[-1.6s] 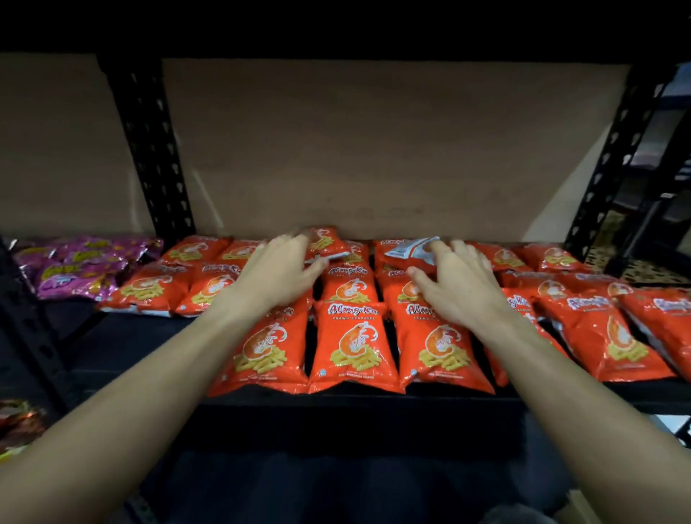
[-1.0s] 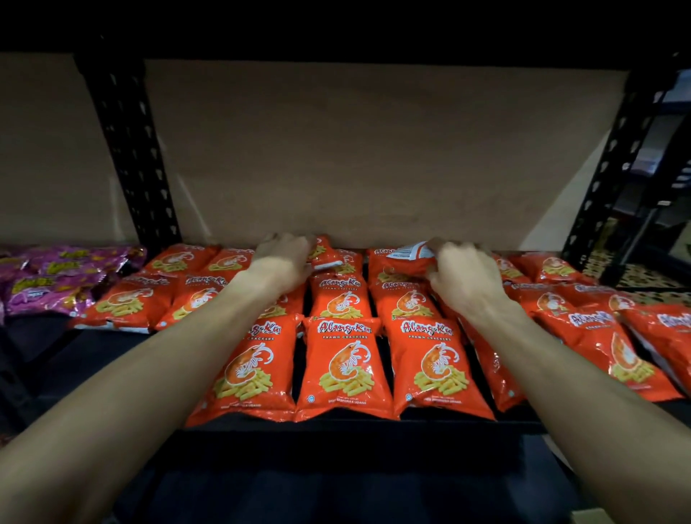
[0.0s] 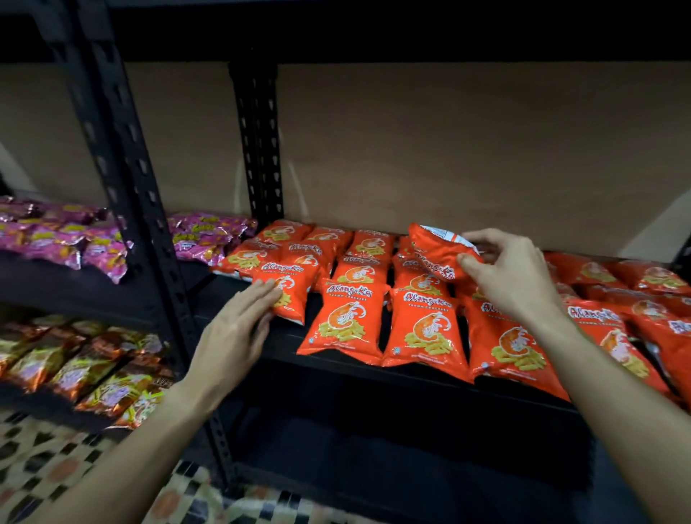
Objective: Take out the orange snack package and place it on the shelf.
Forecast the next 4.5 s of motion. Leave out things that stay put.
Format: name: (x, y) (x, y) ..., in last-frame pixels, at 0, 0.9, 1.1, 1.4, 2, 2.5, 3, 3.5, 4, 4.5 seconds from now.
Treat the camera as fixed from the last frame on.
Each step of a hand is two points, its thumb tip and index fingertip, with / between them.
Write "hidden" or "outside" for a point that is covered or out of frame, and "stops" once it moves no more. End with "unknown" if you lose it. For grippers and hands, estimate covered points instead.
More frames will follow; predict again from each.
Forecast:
orange prawn cracker packet: (284, 287) (288, 303) (271, 303) stops
orange prawn cracker packet: (442, 252) (425, 260) (424, 253) (421, 243) (360, 268) (235, 245) (241, 276) (237, 285) (225, 286) (216, 286)
left hand: (269, 318)/(279, 293) (295, 297)/(290, 265) (297, 297)/(287, 262) (300, 284)/(292, 265) (366, 236)/(356, 243) (213, 224)/(206, 226) (226, 250)/(220, 254) (237, 258)/(250, 253) (248, 262)/(242, 251) (274, 259)/(272, 247)
right hand: (460, 255)/(459, 237) (447, 254)/(444, 239) (448, 248)/(443, 238) (452, 237)/(445, 235) (403, 243)/(390, 257) (396, 297)/(404, 277) (280, 311)/(279, 283) (280, 320)/(277, 289) (277, 318)/(271, 287) (310, 296)/(308, 280)

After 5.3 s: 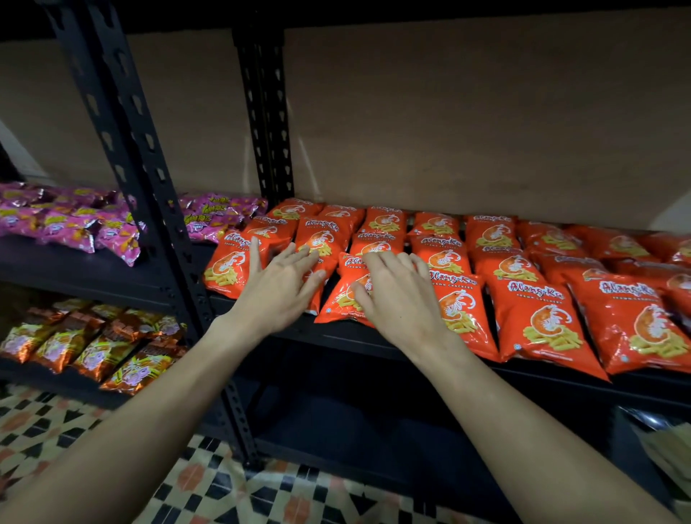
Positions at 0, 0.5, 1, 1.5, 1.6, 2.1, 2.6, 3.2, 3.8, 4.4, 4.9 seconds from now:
left hand: (322, 267)/(317, 246) (368, 277)/(366, 258) (387, 291)/(374, 252) (389, 291)/(378, 255) (389, 289)/(379, 256) (467, 307)/(456, 278) (470, 311)/(465, 272) (483, 304)/(471, 271) (571, 309)/(555, 277) outside/(680, 302) outside
right hand: (355, 281)/(367, 262) (398, 267)/(396, 254) (437, 284)/(450, 274) (434, 279)/(450, 283) (438, 274)/(450, 280) (539, 304)/(539, 298) (566, 302)/(562, 292) (633, 321)/(641, 296) outside outside outside

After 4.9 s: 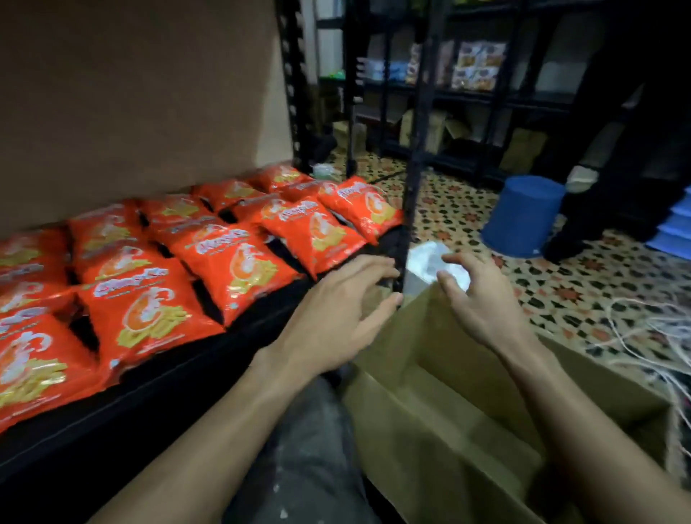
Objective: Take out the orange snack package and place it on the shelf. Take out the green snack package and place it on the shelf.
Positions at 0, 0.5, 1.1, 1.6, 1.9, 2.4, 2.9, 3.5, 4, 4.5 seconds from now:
plain cardboard box with blue sticker: (475, 416) (499, 423) (561, 395) outside hidden hidden hidden hidden hidden hidden
left hand: (397, 293)/(398, 272) (400, 344)/(389, 322) (392, 332)/(393, 334) (473, 237)/(464, 253) unknown
right hand: (441, 272)/(441, 258) (620, 451)/(677, 428) outside outside outside unknown

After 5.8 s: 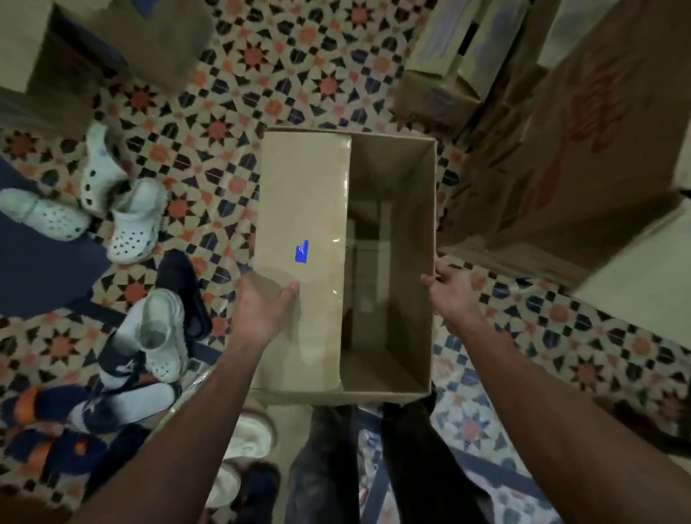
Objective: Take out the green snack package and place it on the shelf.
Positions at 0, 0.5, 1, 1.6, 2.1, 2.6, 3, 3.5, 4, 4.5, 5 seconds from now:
plain cardboard box with blue sticker: (345, 265) (352, 271) (351, 268) (342, 264) (390, 198) (429, 151) (452, 145) stops
cardboard snack box with red print: (594, 151) (594, 151) (594, 151) (594, 151) (594, 151) (594, 151) (594, 151) (594, 151) outside outside (633, 308)
left hand: (295, 281)/(260, 274) (304, 294)/(268, 269) (279, 299)/(248, 288) (294, 291)/(265, 322) (321, 253)/(305, 245) (366, 203)/(350, 191) (397, 190)/(377, 176) outside outside outside outside
right hand: (424, 276)/(418, 269) (438, 260)/(429, 271) (456, 278)/(474, 276) (394, 329)/(421, 315) (425, 275)/(434, 292) (452, 230)/(463, 238) (472, 227)/(472, 230) outside outside outside outside

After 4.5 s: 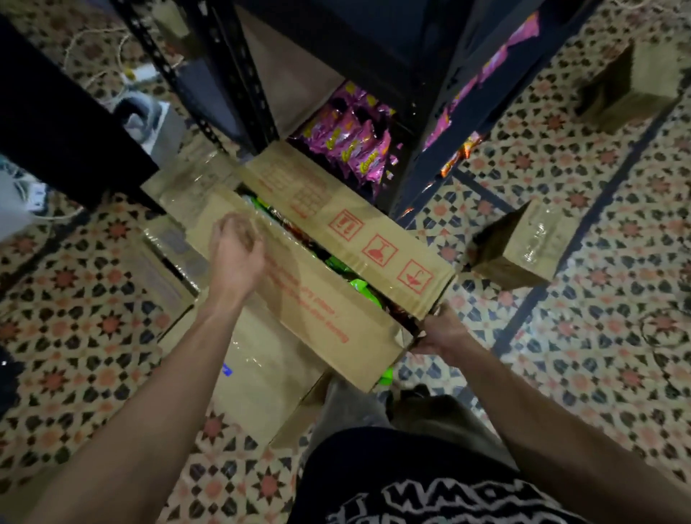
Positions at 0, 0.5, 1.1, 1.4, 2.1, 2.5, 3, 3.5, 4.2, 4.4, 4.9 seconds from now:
cardboard snack box with red print: (324, 265) (394, 321) (478, 376) (544, 363) (617, 248) (609, 222) (623, 211) (632, 194) (649, 185) (661, 182) (631, 212)
left hand: (259, 237)/(249, 223) (304, 239)/(288, 257) (402, 321)/(386, 320) (471, 309)/(452, 310) (543, 186)/(537, 194) (548, 167)/(535, 170) (558, 163)/(539, 171) (560, 154)/(547, 174) (578, 142)/(556, 169) (600, 126)/(550, 167) (563, 170)/(546, 169)
right hand: (403, 317)/(418, 305) (490, 366)/(498, 356) (610, 410)/(613, 393) outside/(687, 389) outside outside outside outside (666, 192)/(657, 206) (671, 194)/(679, 211) (643, 260)/(632, 254)

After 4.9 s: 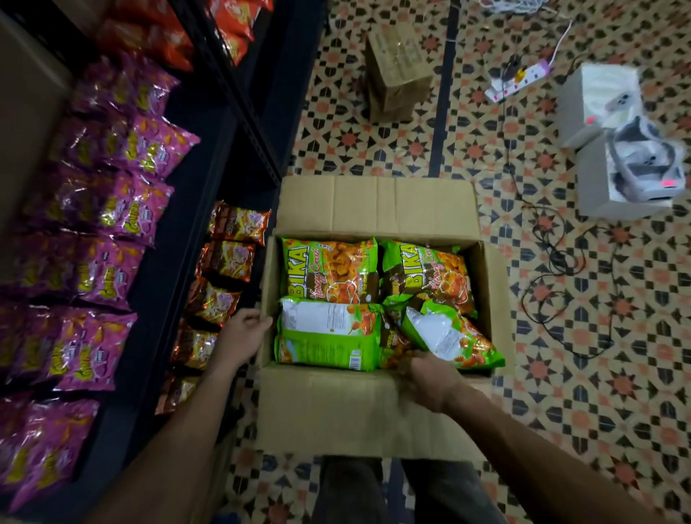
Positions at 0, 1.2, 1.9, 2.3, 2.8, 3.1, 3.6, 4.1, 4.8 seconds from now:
cardboard snack box with red print: (378, 313) (378, 329) (378, 329) (378, 329) (378, 329) (378, 329) (378, 329) hidden hidden
green BIKA snack packet: (328, 335) (347, 335) (219, 403) hidden hidden hidden hidden outside outside
green BIKA snack packet: (428, 278) (419, 269) (303, 286) outside hidden hidden outside outside outside
left hand: (271, 320)/(263, 316) (318, 346)/(297, 328) (174, 432)/(146, 421) unknown
right hand: (406, 384)/(401, 367) (423, 285)/(430, 263) (302, 280)/(315, 244) unknown

